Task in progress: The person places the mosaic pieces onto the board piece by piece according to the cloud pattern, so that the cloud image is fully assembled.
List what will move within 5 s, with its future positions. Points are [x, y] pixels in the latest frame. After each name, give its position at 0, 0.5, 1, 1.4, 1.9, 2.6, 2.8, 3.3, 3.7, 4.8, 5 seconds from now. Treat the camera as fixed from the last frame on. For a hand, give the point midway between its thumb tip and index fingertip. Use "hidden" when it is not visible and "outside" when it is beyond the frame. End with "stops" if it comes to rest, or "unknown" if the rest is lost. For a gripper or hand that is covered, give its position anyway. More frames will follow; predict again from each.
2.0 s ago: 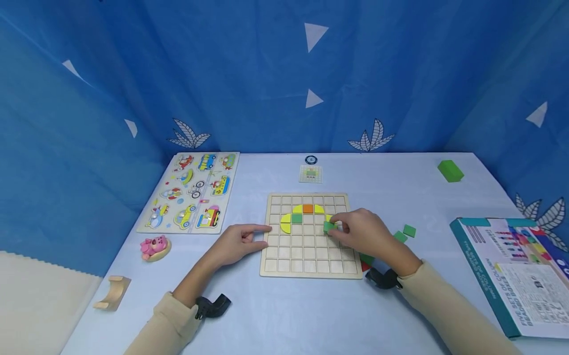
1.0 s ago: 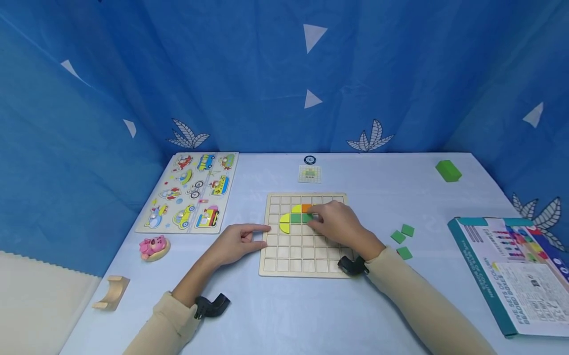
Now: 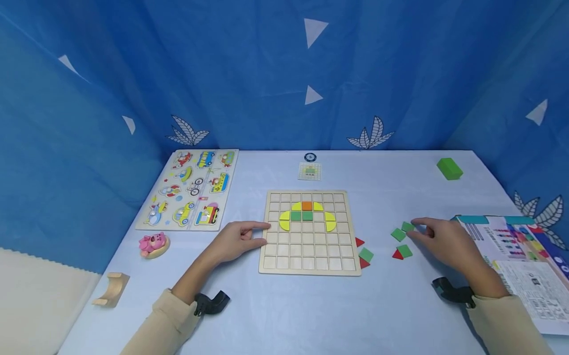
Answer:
green square tile: [407, 227] [408, 225] [408, 222] [376, 220] [327, 215] [317, 215] stops
green square tile: [398, 235] [398, 235] [398, 235] [398, 235] [398, 235] [398, 235] [398, 235] [398, 235] [398, 235] [394, 233] [383, 231]
right hand: [413, 231] [411, 227] [413, 227] [379, 224] [328, 219] [319, 218] [320, 217] [367, 212] [409, 231] [399, 236] [390, 235]

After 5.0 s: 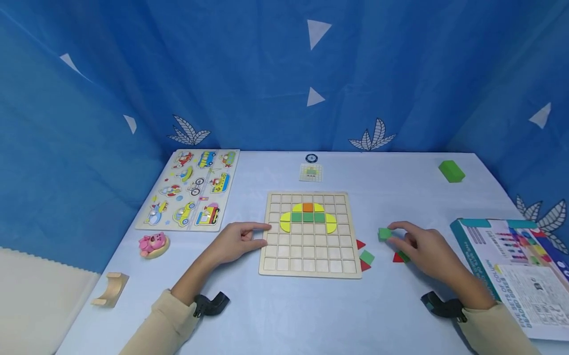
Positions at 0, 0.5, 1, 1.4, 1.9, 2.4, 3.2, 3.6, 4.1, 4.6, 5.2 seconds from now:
green square tile: [385, 234] [349, 229] [321, 228] stops
green square tile: [405, 256] [405, 256] [405, 256] [405, 256] [405, 256] [405, 255] [392, 246] [349, 249] [311, 229] stops
right hand: [392, 238] [353, 234] [323, 231] [323, 231] [341, 235] [406, 253] [397, 250] [351, 253] [311, 234] [309, 231] [353, 242]

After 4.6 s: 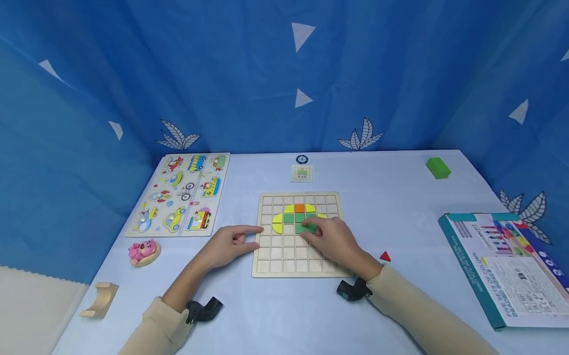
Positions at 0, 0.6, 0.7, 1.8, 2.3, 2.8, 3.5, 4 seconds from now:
green square tile: [358, 255] [358, 255] [358, 255] [361, 256] [341, 241] [297, 230] [289, 227] [288, 228]
right hand: [301, 232] [345, 241] [354, 245] [360, 261] [339, 247] [294, 234] [285, 231] [305, 228]

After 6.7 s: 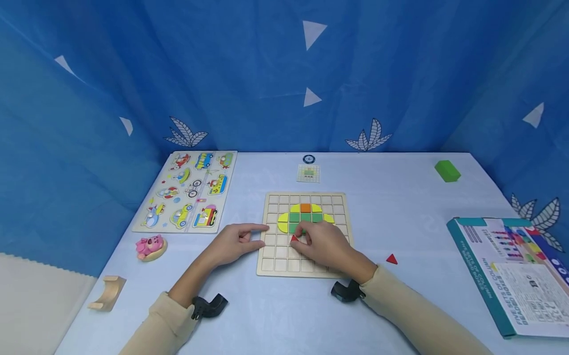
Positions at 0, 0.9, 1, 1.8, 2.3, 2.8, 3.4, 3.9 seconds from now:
red triangle tile: [363, 270] [363, 270] [363, 270] [362, 270] [361, 271] [362, 268] [367, 262] [357, 256]
right hand: [293, 244] [358, 252] [365, 258] [362, 276] [362, 277] [363, 274] [367, 269] [356, 264]

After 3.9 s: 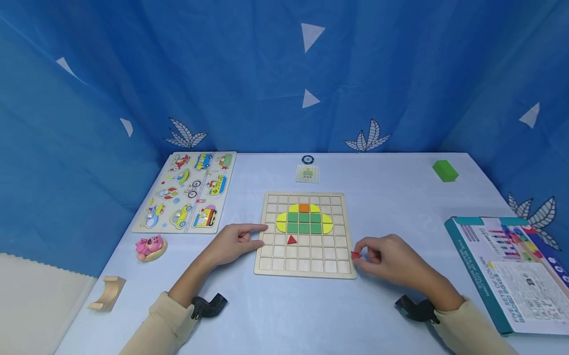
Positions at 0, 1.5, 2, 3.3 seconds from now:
red triangle tile: [356, 255] [303, 241] stops
red triangle tile: [390, 258] [390, 258] hidden [370, 259]
right hand: [354, 263] [304, 248] [361, 245] [373, 264]

